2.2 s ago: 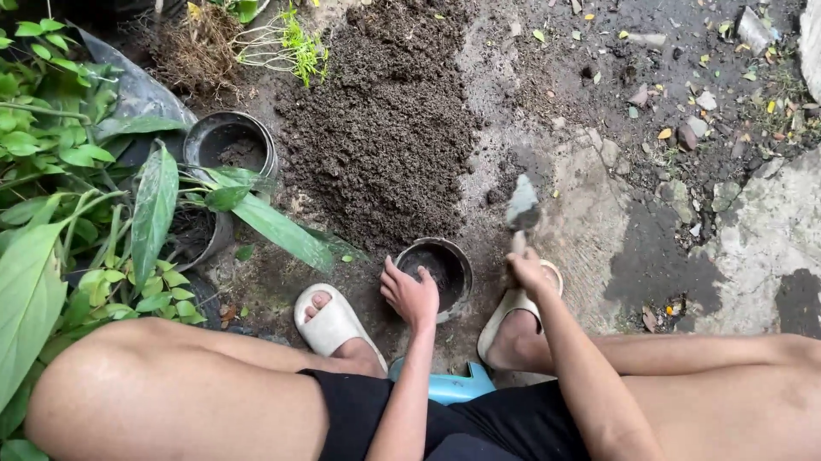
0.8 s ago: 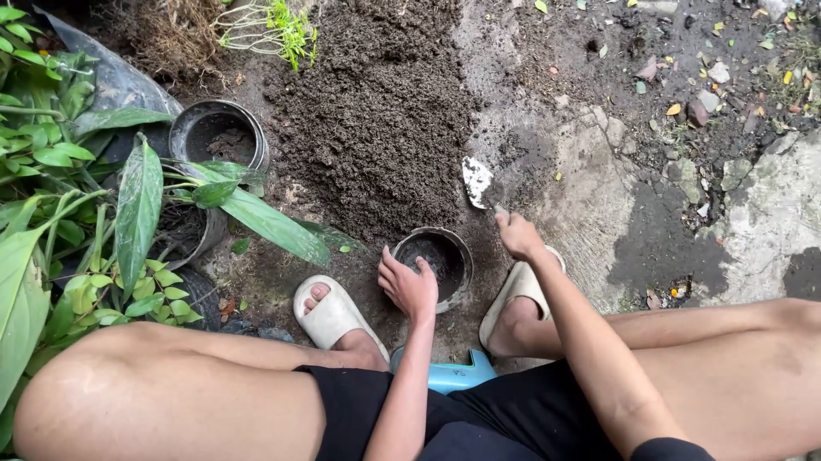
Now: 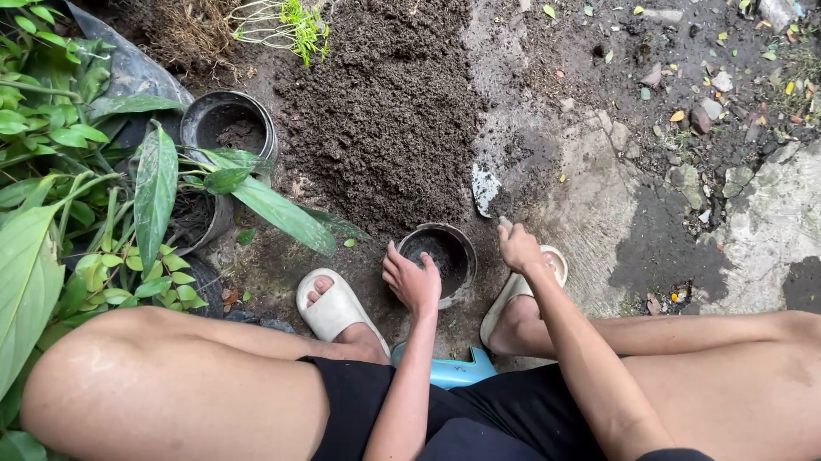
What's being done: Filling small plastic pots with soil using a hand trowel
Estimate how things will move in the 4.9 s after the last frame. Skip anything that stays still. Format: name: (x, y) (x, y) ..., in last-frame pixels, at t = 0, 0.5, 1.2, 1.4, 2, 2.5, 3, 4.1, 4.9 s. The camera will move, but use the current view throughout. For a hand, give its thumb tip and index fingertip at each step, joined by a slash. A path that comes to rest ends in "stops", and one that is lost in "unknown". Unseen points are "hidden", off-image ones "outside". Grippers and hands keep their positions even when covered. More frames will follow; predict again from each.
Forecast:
metal hand trowel: (491, 202) (508, 190) (470, 195) (470, 162) (420, 111) (443, 125) (417, 134) (433, 132) (439, 122)
right hand: (496, 226)/(508, 237) (511, 215)/(518, 229) (475, 215)/(488, 220) (485, 193)/(497, 195) (439, 138)/(435, 120) (478, 150)/(468, 140) (454, 141)/(457, 144) (465, 147)/(461, 146) (442, 140)/(456, 142)

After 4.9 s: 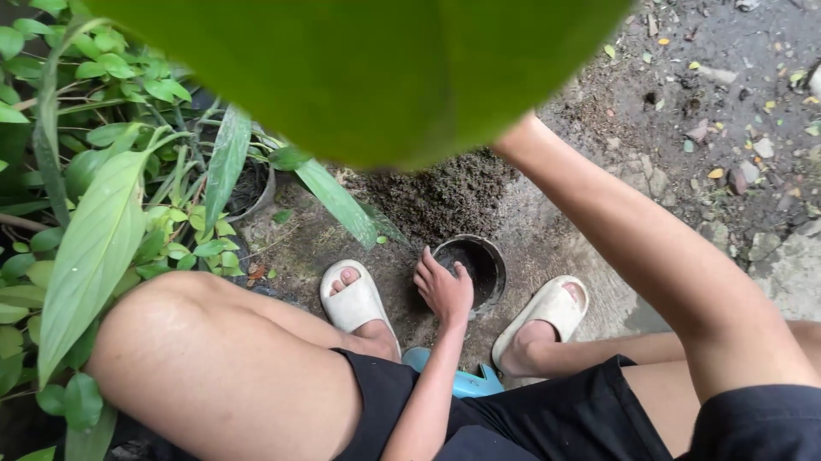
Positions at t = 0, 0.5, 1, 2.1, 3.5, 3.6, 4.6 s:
metal hand trowel: (495, 140) (499, 134) (528, 178) (513, 207) (500, 136) (474, 155) (467, 179)
right hand: (496, 157)/(509, 163) (532, 139)/(538, 146) (560, 231)/(555, 201) (528, 241)/(524, 222) (540, 165)/(536, 160) (503, 178)/(498, 178) (493, 194)/(497, 199)

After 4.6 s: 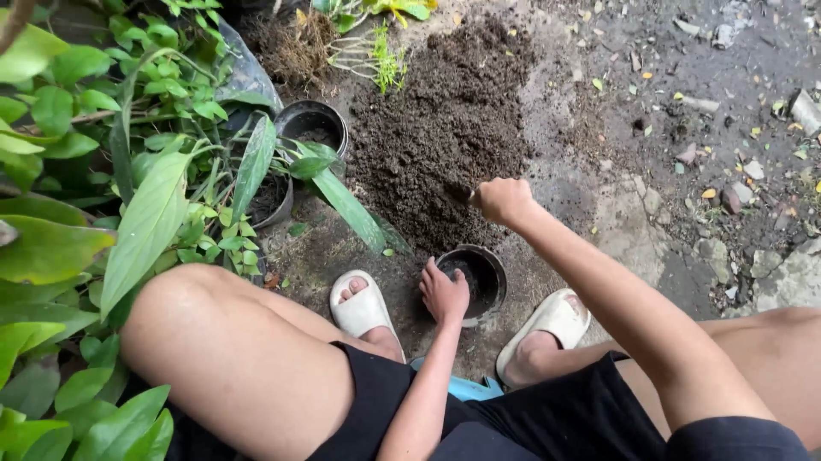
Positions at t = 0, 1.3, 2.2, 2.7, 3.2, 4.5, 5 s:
metal hand trowel: (467, 193) (497, 263) (513, 236) (500, 158) (484, 169) (455, 177) (488, 198)
right hand: (491, 207)/(495, 211) (512, 273)/(513, 280) (530, 249)/(544, 262) (513, 192)/(515, 170) (502, 191)/(504, 192) (477, 187)/(480, 193) (515, 210)/(514, 214)

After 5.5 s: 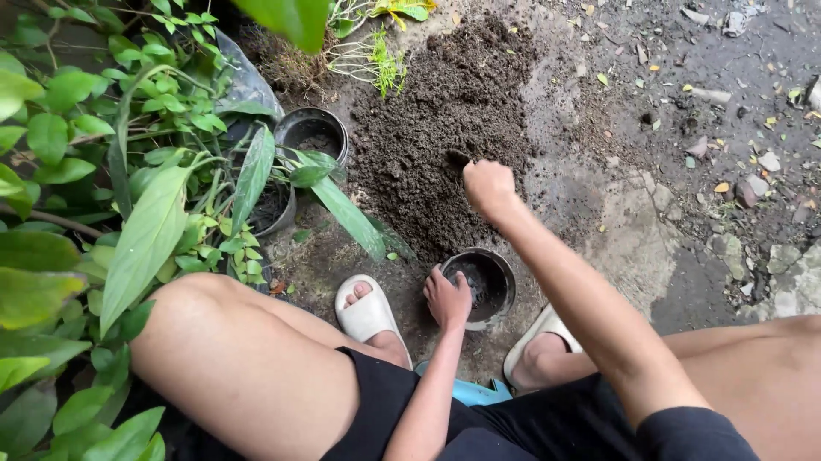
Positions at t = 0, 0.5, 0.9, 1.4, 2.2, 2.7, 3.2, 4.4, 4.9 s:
metal hand trowel: (462, 161) (489, 186) (503, 188) (540, 198) (513, 222) (509, 168) (488, 192) (450, 267) (475, 228)
small muddy plastic pot with chipped rim: (477, 287) (478, 286) (478, 287) (477, 286) (476, 288) (493, 275) (419, 261) (390, 241) (390, 240)
left hand: (457, 273)/(440, 267) (460, 273)/(443, 266) (459, 273)/(442, 268) (451, 274)/(435, 263) (439, 275)/(440, 269) (442, 271)/(449, 262) (395, 292)/(371, 283) (367, 276)/(340, 271) (367, 278)/(340, 273)
right hand: (480, 189)/(479, 191) (515, 195)/(516, 200) (514, 211)/(511, 215) (559, 242)/(560, 225) (521, 248)/(519, 239) (532, 205)/(531, 176) (506, 224)/(499, 216) (455, 285)/(456, 275) (500, 252)/(496, 237)

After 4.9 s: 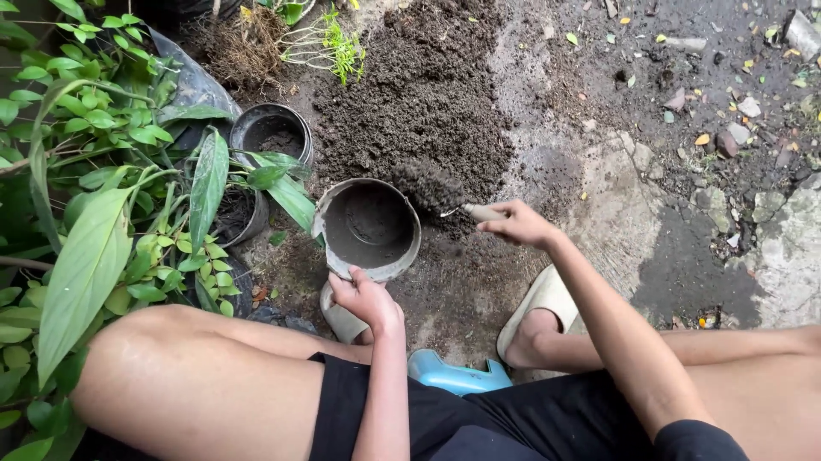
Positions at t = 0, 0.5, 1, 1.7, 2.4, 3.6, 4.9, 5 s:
metal hand trowel: (452, 207) (464, 114) (460, 134) (448, 214) (399, 235) (466, 105) (454, 122) (456, 113)
small muddy plastic pot with chipped rim: (368, 229) (365, 232) (370, 236) (308, 238) (305, 240) (339, 232) (457, 247) (466, 249)
left hand: (349, 270)/(320, 267) (348, 273)/(319, 272) (355, 280)/(328, 279) (312, 280)/(280, 283) (310, 280)/(276, 288) (337, 273)/(302, 275) (434, 279)/(412, 270) (440, 281)/(420, 269)
right hand: (479, 229)/(474, 215) (494, 143)/(486, 122) (499, 151)/(493, 155) (493, 224)/(494, 225) (412, 251)/(414, 248) (500, 138)/(500, 121) (480, 133)/(476, 137) (498, 116)/(493, 122)

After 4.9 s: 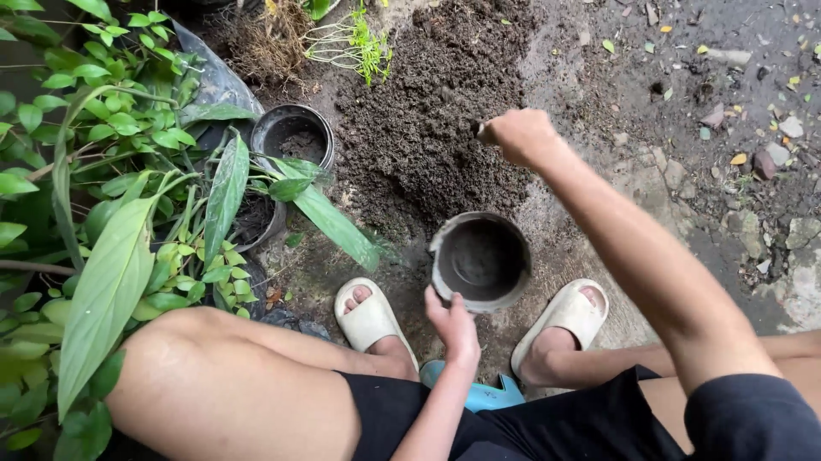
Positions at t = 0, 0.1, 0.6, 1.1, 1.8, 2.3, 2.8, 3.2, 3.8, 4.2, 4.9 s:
metal hand trowel: (482, 129) (487, 121) (477, 142) (560, 211) (501, 234) (526, 185) (479, 114) (489, 121) (508, 134) (497, 212) (488, 219)
small muddy plastic pot with chipped rim: (480, 260) (489, 263) (461, 252) (409, 240) (405, 241) (416, 239) (423, 237) (429, 240) (438, 246) (469, 244) (455, 233)
left hand: (455, 292)/(432, 281) (461, 294)/(440, 279) (437, 288)/(414, 277) (400, 281)/(365, 273) (393, 282)/(365, 276) (405, 278)/(374, 270) (407, 279)/(381, 272) (411, 283)/(387, 277) (436, 286)/(398, 275) (462, 283)/(443, 262) (446, 271)/(434, 256)
right hand: (510, 143)/(505, 146) (531, 127)/(525, 133) (504, 151)/(500, 158) (549, 251)/(562, 257) (507, 265)/(509, 263) (552, 228)/(561, 227) (508, 141)/(512, 127) (548, 100)/(544, 97) (537, 160)/(561, 149) (543, 261)/(540, 231) (528, 250)/(522, 232)

